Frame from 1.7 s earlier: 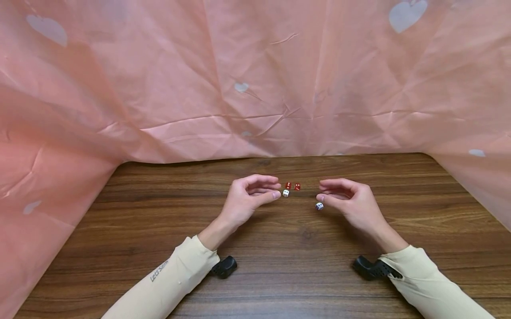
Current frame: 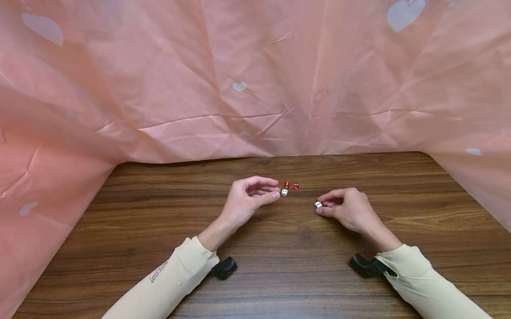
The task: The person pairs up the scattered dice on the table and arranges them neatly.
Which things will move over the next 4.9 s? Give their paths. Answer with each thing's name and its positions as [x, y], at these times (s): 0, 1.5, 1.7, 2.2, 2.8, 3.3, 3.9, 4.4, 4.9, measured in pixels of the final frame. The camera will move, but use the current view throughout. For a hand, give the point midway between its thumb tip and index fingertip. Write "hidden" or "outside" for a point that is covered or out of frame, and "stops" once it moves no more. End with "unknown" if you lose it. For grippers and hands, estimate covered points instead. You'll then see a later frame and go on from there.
white die: [318, 206] [305, 225] [305, 233] [303, 237] stops
right hand: [321, 207] [307, 226] [306, 234] [305, 240] stops

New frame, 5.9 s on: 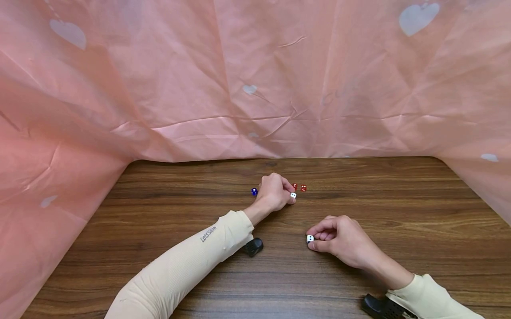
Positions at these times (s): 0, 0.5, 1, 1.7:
white die: [293, 196] [293, 195] [291, 209] [298, 232]
left hand: [300, 198] [301, 198] [299, 212] [304, 235]

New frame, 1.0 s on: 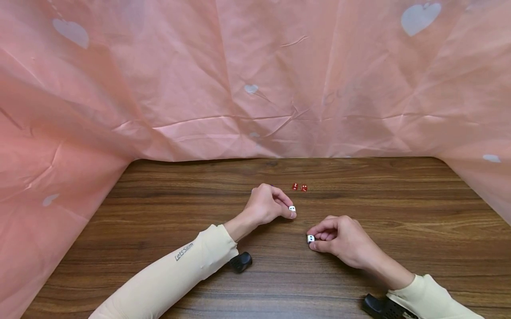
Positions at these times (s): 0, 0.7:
white die: [292, 209] [298, 232]
left hand: [300, 212] [305, 235]

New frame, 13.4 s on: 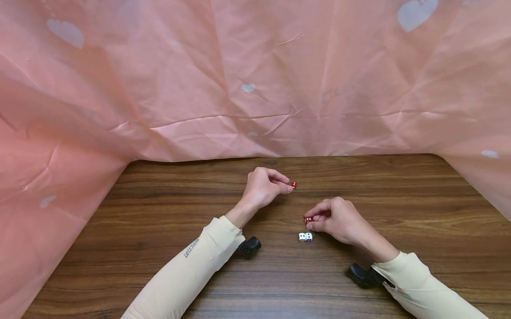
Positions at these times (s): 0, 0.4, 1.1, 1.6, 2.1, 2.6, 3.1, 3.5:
red die: [294, 184] [294, 185] [293, 185] [293, 184] [294, 184] [295, 185] [295, 189] [292, 196]
left hand: [296, 186] [296, 185] [297, 183] [300, 186] [301, 186] [301, 187] [301, 193] [300, 201]

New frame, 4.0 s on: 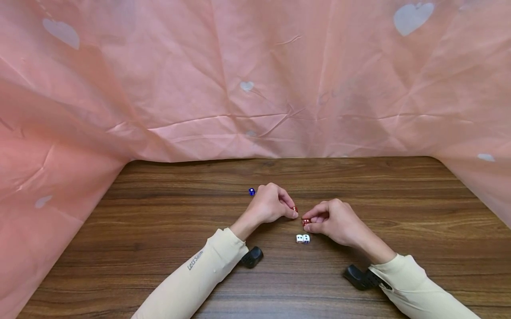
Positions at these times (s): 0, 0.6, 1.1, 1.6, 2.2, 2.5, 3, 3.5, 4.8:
red die: [295, 209] [298, 216] [300, 220] stops
left hand: [301, 213] [304, 220] [306, 224] stops
right hand: [307, 225] [307, 224] [306, 224] [306, 224] [306, 224] [306, 224] [308, 218] [302, 189] [275, 184]

